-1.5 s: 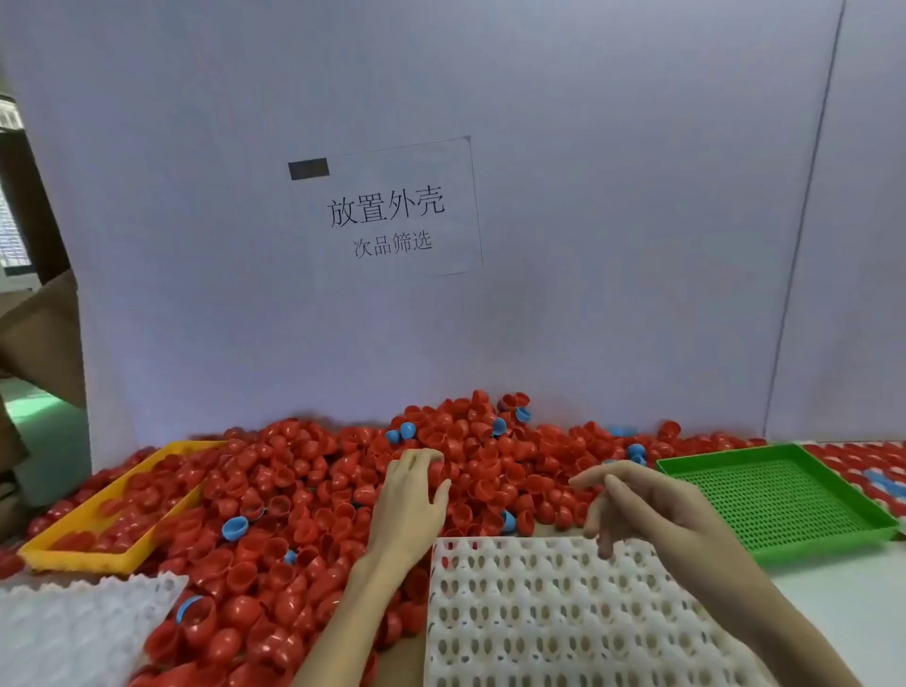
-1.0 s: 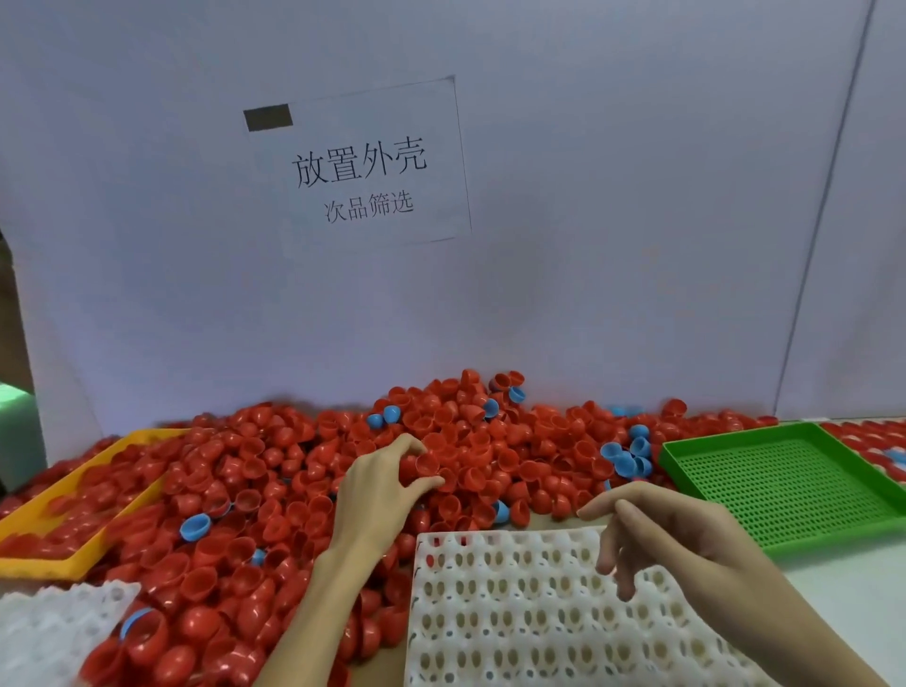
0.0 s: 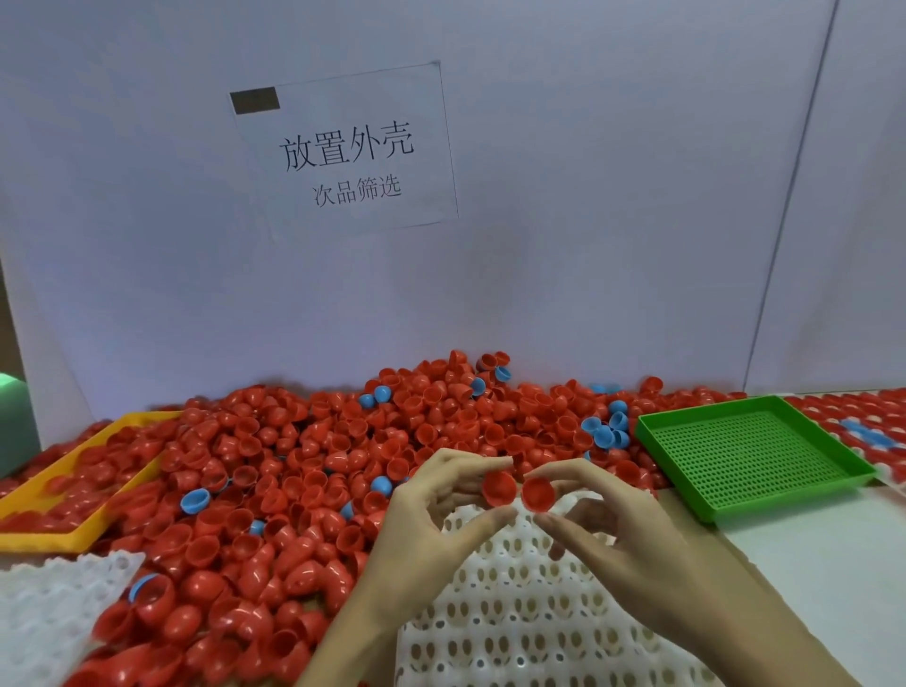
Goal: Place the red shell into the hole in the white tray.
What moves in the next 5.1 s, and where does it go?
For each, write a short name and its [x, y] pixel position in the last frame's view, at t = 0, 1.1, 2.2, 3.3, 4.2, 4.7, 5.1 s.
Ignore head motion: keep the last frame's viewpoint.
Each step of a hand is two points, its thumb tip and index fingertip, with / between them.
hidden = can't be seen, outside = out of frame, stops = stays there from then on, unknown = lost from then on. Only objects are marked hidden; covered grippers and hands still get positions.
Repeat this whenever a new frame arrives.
red hinged plastic shell: [518, 492] [523, 491] [487, 489] [424, 506] hidden hidden hidden
red hinged plastic shell: hidden hidden hidden hidden [489, 477] [497, 515] [494, 497]
left hand: [514, 508]/[509, 453] [530, 516]/[512, 479] [466, 501]/[481, 481] [423, 486]/[429, 467] [480, 511]/[493, 486] [497, 529]/[487, 492] [477, 493]/[482, 480]
right hand: [535, 517]/[529, 481] [529, 483]/[525, 485] [515, 535]/[483, 501] [525, 528]/[491, 504] [522, 518]/[526, 433] [512, 529]/[503, 492] [527, 503]/[514, 467]

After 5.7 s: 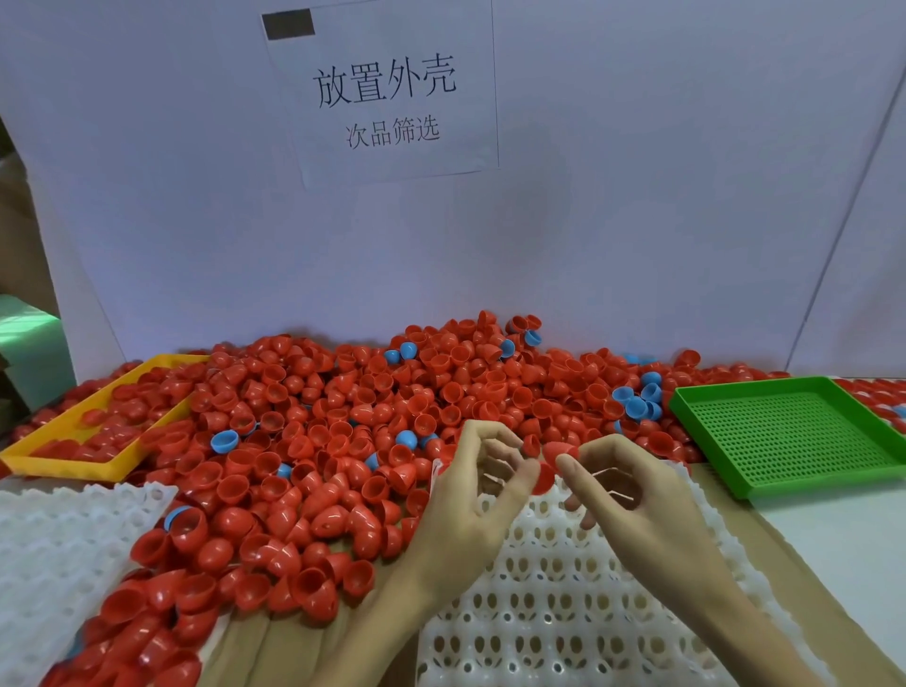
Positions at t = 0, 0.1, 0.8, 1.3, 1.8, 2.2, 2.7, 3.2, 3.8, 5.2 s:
red hinged plastic shell: [539, 467] [540, 465] [506, 464] [482, 466] stops
left hand: [534, 459]/[527, 449] [538, 473]/[524, 452] [499, 464]/[505, 453] [487, 463]/[487, 430] [450, 431]/[437, 412] [451, 430]/[439, 414] [546, 495]/[534, 453] [536, 473]/[529, 445] [522, 456]/[540, 452] [525, 473]/[536, 462]
right hand: [561, 464]/[567, 476] [567, 458]/[574, 479] [556, 484]/[540, 461] [564, 479]/[547, 471] [570, 479]/[550, 472] [566, 483]/[547, 476] [546, 486]/[539, 440] [550, 483]/[550, 441] [553, 483]/[550, 443] [542, 494]/[552, 457]

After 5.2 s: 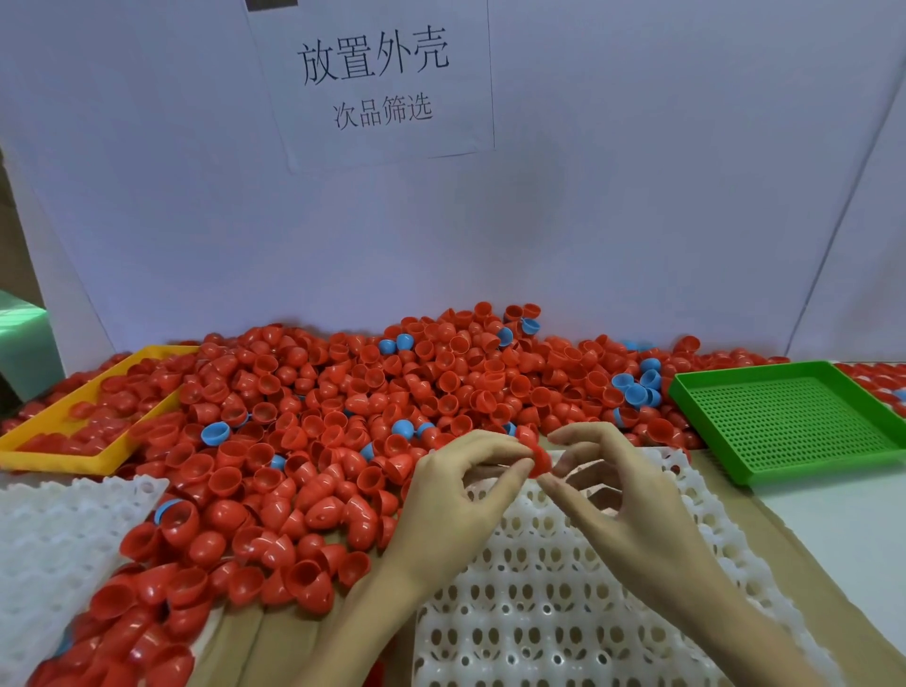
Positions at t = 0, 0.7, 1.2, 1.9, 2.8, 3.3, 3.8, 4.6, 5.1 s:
red hinged plastic shell: [532, 452] [501, 457] stops
red hinged plastic shell: hidden hidden hidden [461, 437] [525, 457] [562, 459] [525, 458] stops
red hinged plastic shell: hidden hidden hidden hidden hidden hidden hidden [480, 460] [492, 437]
left hand: [523, 462]/[534, 451] [506, 476]/[505, 451] [407, 447]/[403, 427] [443, 428]/[461, 418] [503, 449]/[497, 434] [553, 531]/[549, 524] [543, 527]/[542, 516] [503, 460]/[493, 445] [504, 453]/[515, 440]
right hand: [540, 483]/[550, 446] [568, 466]/[560, 448] [570, 466]/[560, 452] [548, 479]/[541, 440] [537, 484]/[542, 463] [566, 478]/[558, 472] [526, 434]/[533, 463] [535, 427]/[504, 432] [562, 447]/[533, 421]

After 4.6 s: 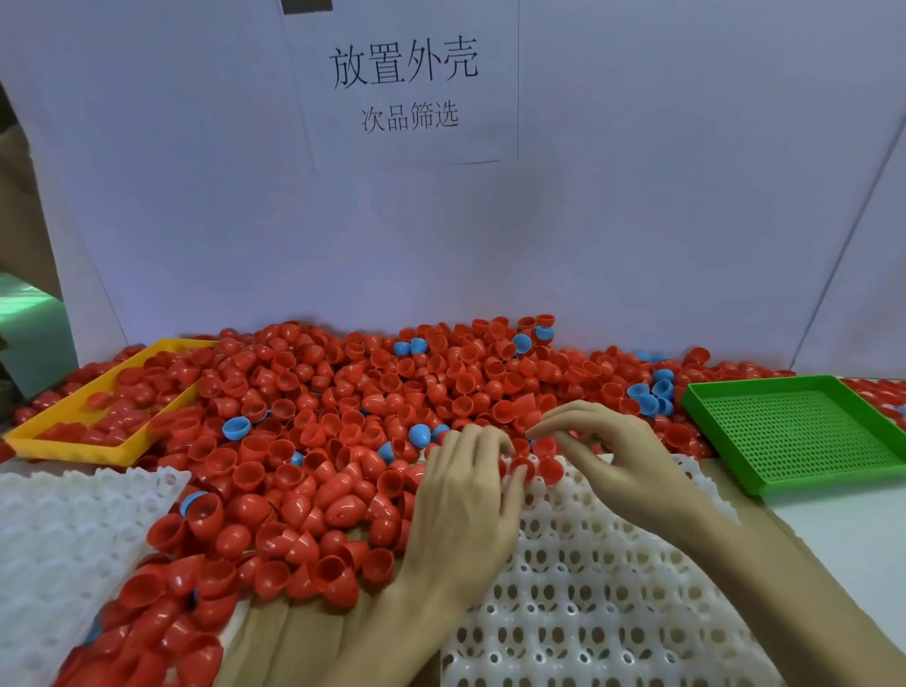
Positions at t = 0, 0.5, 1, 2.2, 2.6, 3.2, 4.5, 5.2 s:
red hinged plastic shell: [505, 462] [526, 441] [539, 463] [577, 464] [569, 467] stops
blue hinged plastic shell: [426, 435] [426, 435] [426, 435] [426, 435] [426, 435] [427, 437] [562, 468] [555, 472]
left hand: [529, 463]/[518, 448] [530, 455]/[540, 443] [519, 436]/[565, 479] [512, 454]/[523, 456] [417, 444]/[409, 421] [423, 442]/[435, 434] [562, 481]/[541, 430] [522, 443]/[552, 461]
right hand: [558, 431]/[528, 435] [592, 451]/[564, 425] [566, 476]/[542, 466] [604, 486]/[563, 466] [595, 495]/[552, 471] [604, 486]/[556, 458] [567, 493]/[562, 458] [576, 477]/[561, 443]

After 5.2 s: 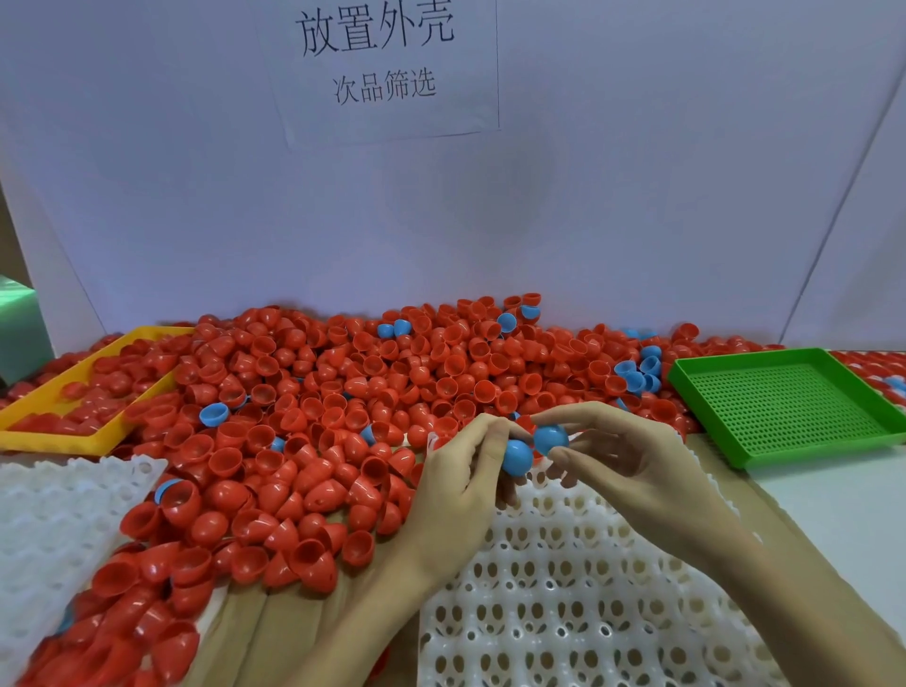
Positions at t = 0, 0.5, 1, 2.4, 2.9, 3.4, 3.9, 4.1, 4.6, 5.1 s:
blue hinged plastic shell: [534, 449] [541, 436] [546, 457] hidden [573, 441] stops
red hinged plastic shell: hidden hidden hidden [506, 393] [513, 385] [532, 434] [520, 436] [525, 443] [526, 424] [547, 452]
left hand: [499, 420]/[531, 438] [530, 435]/[528, 414] [532, 443]/[542, 441] [564, 543]/[561, 505] [543, 482]/[542, 481] [527, 447]/[528, 420] [480, 397]/[537, 452] [485, 402]/[546, 452] [508, 416]/[514, 409] [563, 484]/[554, 452]
right hand: [554, 453]/[539, 419] [560, 440]/[550, 441] [561, 436]/[545, 432] [518, 404]/[497, 398] [525, 392]/[517, 389] [569, 440]/[549, 421] [567, 444]/[552, 384] [557, 458]/[531, 418] [573, 437]/[564, 433] [563, 455]/[549, 443]

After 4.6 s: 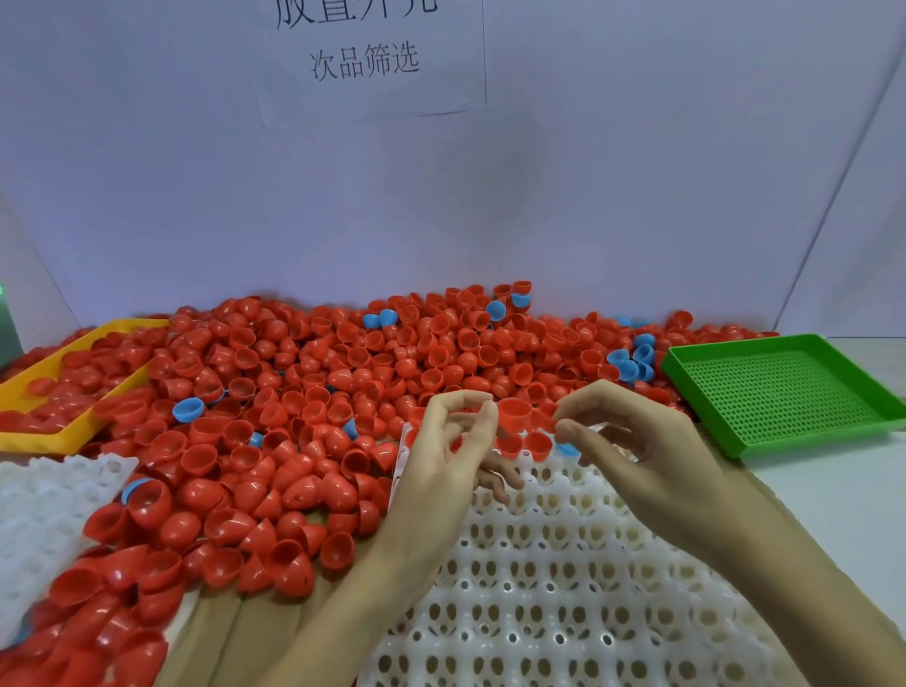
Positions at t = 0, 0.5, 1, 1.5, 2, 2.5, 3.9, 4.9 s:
red hinged plastic shell: [514, 415] [536, 444] [597, 430] hidden hidden hidden hidden hidden
left hand: [495, 407]/[502, 400] [553, 478]/[544, 445] [587, 540]/[583, 486] [577, 518]/[581, 483] [384, 424]/[387, 397] [378, 412]/[390, 396] [394, 418]/[385, 393] [527, 453]/[506, 411]
right hand: [563, 428]/[554, 424] [553, 448]/[539, 435] [608, 431]/[592, 415] [573, 451]/[545, 432] [575, 444]/[545, 437] [573, 441]/[546, 439] [558, 440]/[532, 438] [545, 453]/[528, 401]

